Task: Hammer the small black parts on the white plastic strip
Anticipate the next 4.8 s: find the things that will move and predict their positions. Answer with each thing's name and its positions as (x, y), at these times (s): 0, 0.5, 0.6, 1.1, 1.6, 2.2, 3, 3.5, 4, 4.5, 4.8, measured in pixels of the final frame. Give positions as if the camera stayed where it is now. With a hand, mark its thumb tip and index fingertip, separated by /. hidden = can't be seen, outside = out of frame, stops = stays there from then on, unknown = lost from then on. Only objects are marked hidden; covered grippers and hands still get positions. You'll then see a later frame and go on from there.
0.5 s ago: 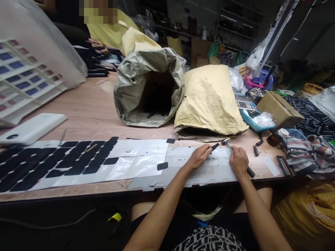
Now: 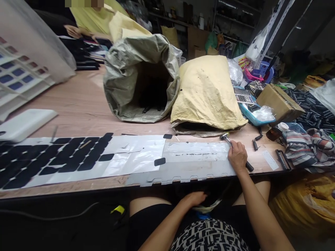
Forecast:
small hammer with black handle: (233, 148) (233, 147) (233, 146) (233, 146) (232, 147) (233, 147) (227, 153) (219, 155) (234, 145) stops
small black part: hidden hidden hidden hidden (145, 103) (212, 147) (211, 146) (208, 146) (210, 146) (220, 202) hidden
left hand: (210, 195)/(208, 196) (197, 153)/(201, 152) (173, 113)/(176, 115) (155, 109)/(150, 105) (151, 103)/(147, 104) (213, 150)/(212, 146) (208, 148)/(211, 147) (208, 147)/(211, 147) (209, 147)/(210, 146) (217, 202)/(216, 204) (207, 207)/(208, 196)
right hand: (233, 148)/(231, 142) (232, 147)/(231, 142) (232, 147)/(231, 142) (232, 146)/(230, 141) (232, 147)/(230, 142) (232, 147)/(231, 142) (227, 156)/(223, 148) (222, 156)/(217, 149) (234, 145)/(232, 140) stops

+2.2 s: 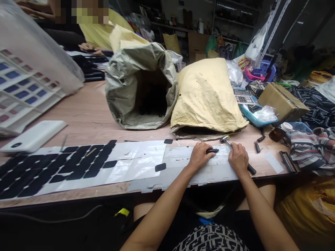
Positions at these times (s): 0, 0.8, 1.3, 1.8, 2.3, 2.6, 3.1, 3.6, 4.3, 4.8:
small hammer with black handle: (234, 150) (227, 157) (219, 159) (236, 148) stops
small black part: (212, 151) (211, 149) (208, 149) (211, 149) (222, 208) hidden hidden hidden hidden hidden
small black part: hidden hidden hidden hidden hidden hidden hidden hidden (204, 137) (212, 151)
left hand: (213, 153)/(213, 149) (209, 151)/(212, 150) (209, 150)/(212, 151) (210, 151)/(210, 150) (218, 208)/(218, 210) (209, 213)/(210, 201) (155, 103)/(156, 105) (161, 112)/(157, 113) (204, 139)/(203, 137) (211, 153)/(212, 150)
right hand: (233, 150)/(231, 145) (228, 160)/(223, 152) (222, 160)/(217, 153) (235, 147)/(233, 142) stops

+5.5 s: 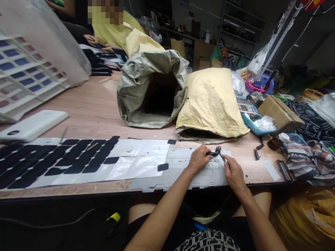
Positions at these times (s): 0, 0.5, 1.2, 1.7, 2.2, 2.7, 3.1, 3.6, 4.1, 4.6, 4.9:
small hammer with black handle: (226, 161) (226, 158) (235, 154) stops
small black part: (211, 154) (212, 153) (215, 155) (219, 206) hidden hidden hidden hidden hidden hidden hidden
small black part: hidden hidden hidden hidden hidden hidden hidden hidden (167, 112) (213, 154) (213, 154)
left hand: (211, 155)/(213, 154) (211, 156)/(212, 154) (213, 154)/(212, 160) (221, 207)/(218, 202) (209, 208)/(205, 209) (167, 109)/(171, 115) (171, 107)/(170, 107) (173, 117)/(170, 116) (171, 113)/(168, 114) (212, 154)/(212, 152) (212, 155)/(211, 153)
right hand: (227, 162)/(223, 154) (227, 158)/(224, 152) (234, 153)/(233, 147) stops

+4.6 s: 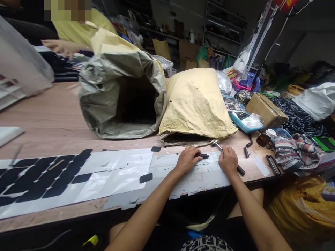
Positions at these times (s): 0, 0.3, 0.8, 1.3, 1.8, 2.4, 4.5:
small hammer with black handle: (225, 153) (225, 154) (214, 164) (212, 162) (224, 153) stops
small black part: (202, 156) (202, 156) (199, 156) (200, 156) (201, 155) (214, 207) hidden
left hand: (201, 157)/(201, 155) (200, 157)/(200, 156) (200, 158)/(200, 157) (199, 158)/(199, 157) (202, 157)/(201, 156) (211, 210)/(212, 210) unknown
right hand: (223, 154)/(222, 149) (225, 154)/(222, 148) (216, 165)/(212, 157) (214, 163)/(210, 156) (224, 153)/(222, 148) stops

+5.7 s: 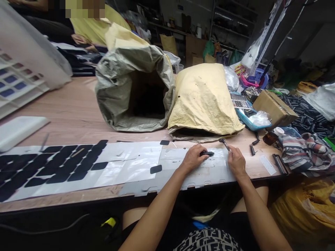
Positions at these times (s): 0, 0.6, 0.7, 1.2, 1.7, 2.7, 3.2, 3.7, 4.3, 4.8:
small hammer with black handle: (231, 152) (223, 161) (221, 162) (220, 159) (230, 151) stops
small black part: hidden hidden hidden hidden hidden hidden hidden hidden (167, 121) (187, 140)
left hand: (207, 155)/(207, 153) (207, 156)/(207, 153) (207, 156)/(207, 153) (207, 155)/(207, 153) (210, 159)/(211, 158) (157, 111)/(159, 110) unknown
right hand: (231, 153)/(228, 146) (225, 162)/(220, 155) (224, 163)/(219, 156) (222, 160)/(218, 154) (230, 150)/(228, 146) stops

